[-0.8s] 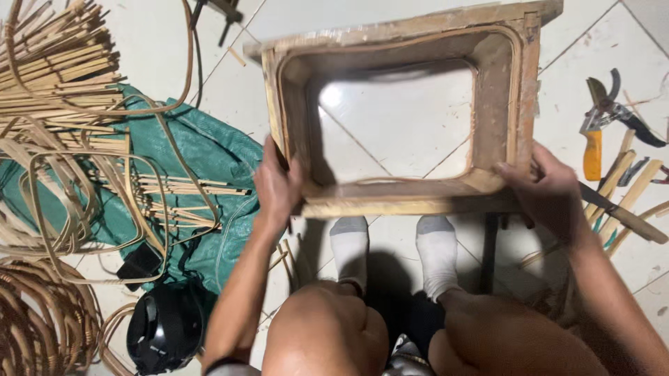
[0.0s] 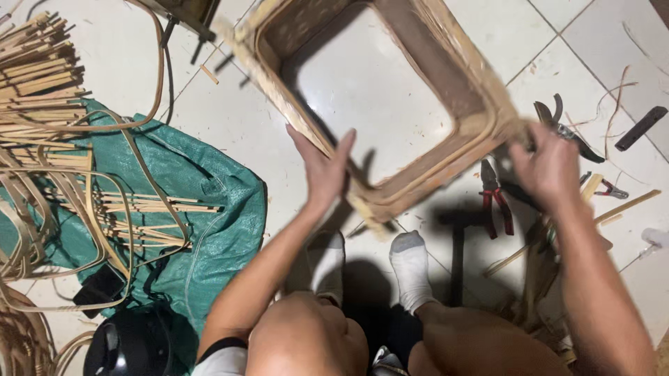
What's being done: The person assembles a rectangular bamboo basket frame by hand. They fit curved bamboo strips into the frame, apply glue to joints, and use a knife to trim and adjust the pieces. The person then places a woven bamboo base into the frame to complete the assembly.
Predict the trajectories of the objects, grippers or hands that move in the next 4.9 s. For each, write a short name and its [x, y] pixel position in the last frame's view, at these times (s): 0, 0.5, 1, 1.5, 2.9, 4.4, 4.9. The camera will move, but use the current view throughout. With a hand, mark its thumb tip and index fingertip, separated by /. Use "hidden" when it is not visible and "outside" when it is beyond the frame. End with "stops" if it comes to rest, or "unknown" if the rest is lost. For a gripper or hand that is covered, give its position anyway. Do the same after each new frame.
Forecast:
rectangular wooden basket mold frame: [371, 99] [381, 115] [377, 113] [371, 115] [365, 113] hidden [397, 131]
left hand: [351, 135]/[291, 118] [328, 127]/[309, 88] [315, 157]/[306, 103] [325, 152]/[307, 102] [323, 236]/[306, 221] unknown
right hand: [513, 141]/[521, 117] [465, 176]/[466, 161] outside outside [344, 236]/[343, 212] outside [603, 233]/[610, 219]

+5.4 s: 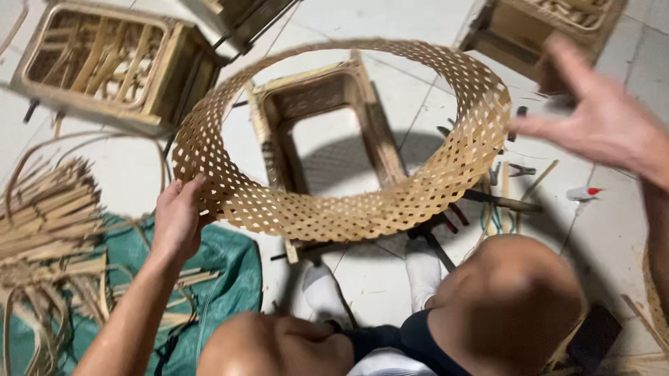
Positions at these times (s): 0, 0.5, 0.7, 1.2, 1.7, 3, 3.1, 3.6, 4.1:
woven bamboo lattice band: [345, 212] [342, 196] [356, 157] [346, 153] [296, 171] [218, 252] [275, 248] [335, 278] [337, 296]
left hand: [202, 177]/[209, 178] [240, 128]/[218, 103] [257, 103]/[191, 45] [179, 88]/[111, 28] [171, 137]/[188, 143] outside [91, 130]/[83, 80] [224, 145]/[239, 121] [246, 184]/[258, 171]
right hand: [508, 116]/[554, 35] [359, 87]/[358, 30] [389, 44]/outside [435, 19]/[439, 2] [380, 66]/[391, 1] [168, 55]/[168, 12] [220, 74]/[203, 47] [274, 144]/[261, 131] [287, 169]/[270, 166]

